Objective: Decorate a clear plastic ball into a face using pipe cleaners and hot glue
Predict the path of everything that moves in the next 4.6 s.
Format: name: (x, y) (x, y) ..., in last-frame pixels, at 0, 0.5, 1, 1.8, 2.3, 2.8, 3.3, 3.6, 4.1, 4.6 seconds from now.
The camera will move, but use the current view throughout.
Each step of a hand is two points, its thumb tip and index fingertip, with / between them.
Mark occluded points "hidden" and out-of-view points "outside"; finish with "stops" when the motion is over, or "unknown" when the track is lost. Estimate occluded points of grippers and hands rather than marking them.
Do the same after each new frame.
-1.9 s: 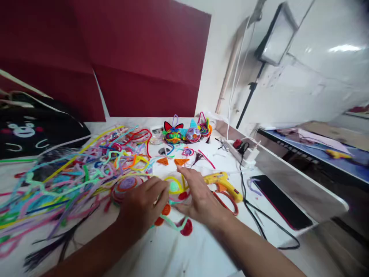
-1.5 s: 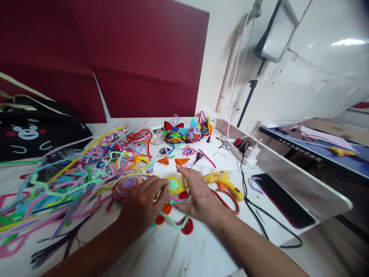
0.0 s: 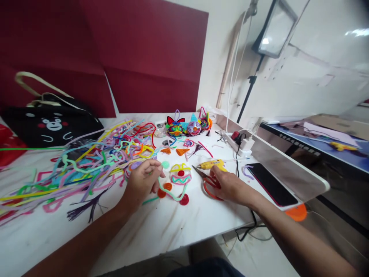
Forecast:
red-handled scissors: (208, 183) (210, 195) (189, 200) (182, 197) (180, 197) (184, 175) (190, 168) (201, 153) (193, 154) (197, 153)
long mint green pipe cleaner: (171, 195) (171, 196) (171, 195) (166, 196) (165, 195) (168, 190) (165, 196) stops
small mint green pipe cleaner coil: (165, 165) (164, 165) (164, 167) (167, 170) (165, 170) (162, 165) (159, 160) (159, 160) (159, 160) (161, 163)
left hand: (163, 167)/(160, 167) (164, 170)/(161, 172) (163, 173)/(162, 178) (164, 177)/(163, 182) (163, 176)/(163, 183) (155, 170)/(156, 168) (158, 169)/(159, 163) (149, 166)/(151, 162) (150, 165)/(153, 165) (150, 166)/(154, 167)
right hand: (214, 189)/(212, 180) (203, 199)/(200, 188) (178, 205)/(186, 204) (172, 199)/(180, 201) (173, 195)/(184, 201) (175, 178)/(188, 182) (182, 171)/(191, 177) (204, 158)/(203, 154) (196, 151)/(188, 149) (163, 160)/(165, 157)

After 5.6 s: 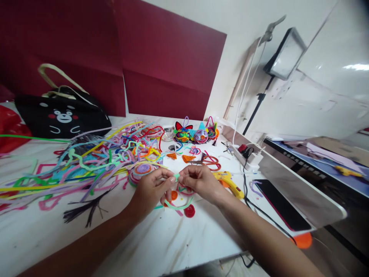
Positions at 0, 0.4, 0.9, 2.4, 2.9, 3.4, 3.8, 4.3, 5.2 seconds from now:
long mint green pipe cleaner: (175, 208) (178, 205) (180, 205) (184, 205) (180, 206) stops
small mint green pipe cleaner coil: (176, 176) (178, 180) (178, 181) (177, 186) (177, 186) (178, 185) (177, 181) (175, 176) (177, 180)
left hand: (176, 178)/(173, 179) (177, 180)/(174, 181) (177, 182)/(174, 183) (178, 184)/(175, 183) (177, 185)/(171, 180) (179, 183)/(173, 181) (178, 180)/(177, 176) (175, 175)/(173, 174) (177, 182)/(173, 182)
right hand: (177, 180)/(180, 181) (181, 184)/(180, 184) (183, 185)/(180, 183) (180, 187)/(178, 187) (179, 192)/(174, 189) (180, 189)/(174, 185) (179, 182)/(172, 179) (177, 183)/(177, 179) (181, 183)/(181, 185)

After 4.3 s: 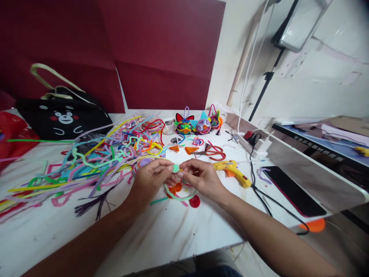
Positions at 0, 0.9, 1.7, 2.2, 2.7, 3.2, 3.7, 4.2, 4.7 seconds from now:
clear plastic ball with pipe cleaner face: (187, 178) (187, 178) (187, 178) (187, 178) (195, 174) (196, 174) (198, 173) (201, 172) (199, 175)
long mint green pipe cleaner: (179, 199) (179, 200) (178, 202) (200, 206) stops
small mint green pipe cleaner coil: (176, 168) (178, 172) (198, 164) (198, 163) (204, 162) (202, 165) (201, 165) (200, 165) (197, 166)
left hand: (175, 167)/(174, 166) (178, 173)/(174, 174) (173, 171)/(174, 171) (184, 179)/(183, 163) (189, 185)/(186, 159) (189, 184)/(188, 158) (188, 181)/(191, 154) (193, 170)/(188, 156) (189, 167)/(186, 160)
right hand: (178, 175)/(178, 171) (182, 174)/(183, 177) (200, 165)/(202, 164) (197, 162)/(201, 161) (205, 158)/(206, 156) (204, 166)/(203, 159) (204, 162)/(203, 156) (203, 162)/(203, 156) (201, 164)/(200, 157)

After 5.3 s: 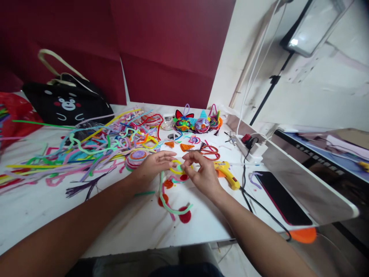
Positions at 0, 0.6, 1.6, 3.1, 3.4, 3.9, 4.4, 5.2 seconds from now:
right hand: (184, 165)/(184, 160) (181, 167)/(180, 162) (174, 186)/(180, 151) (181, 170)/(178, 167) stops

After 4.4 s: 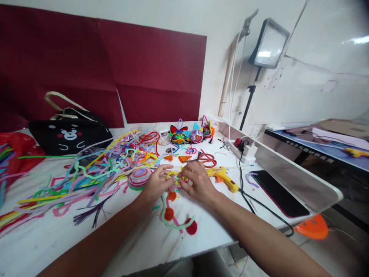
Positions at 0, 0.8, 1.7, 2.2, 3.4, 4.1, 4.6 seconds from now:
right hand: (180, 179)/(178, 178) (180, 180)/(178, 178) (188, 177)/(185, 168) (186, 179)/(184, 169) (181, 180)/(178, 179) stops

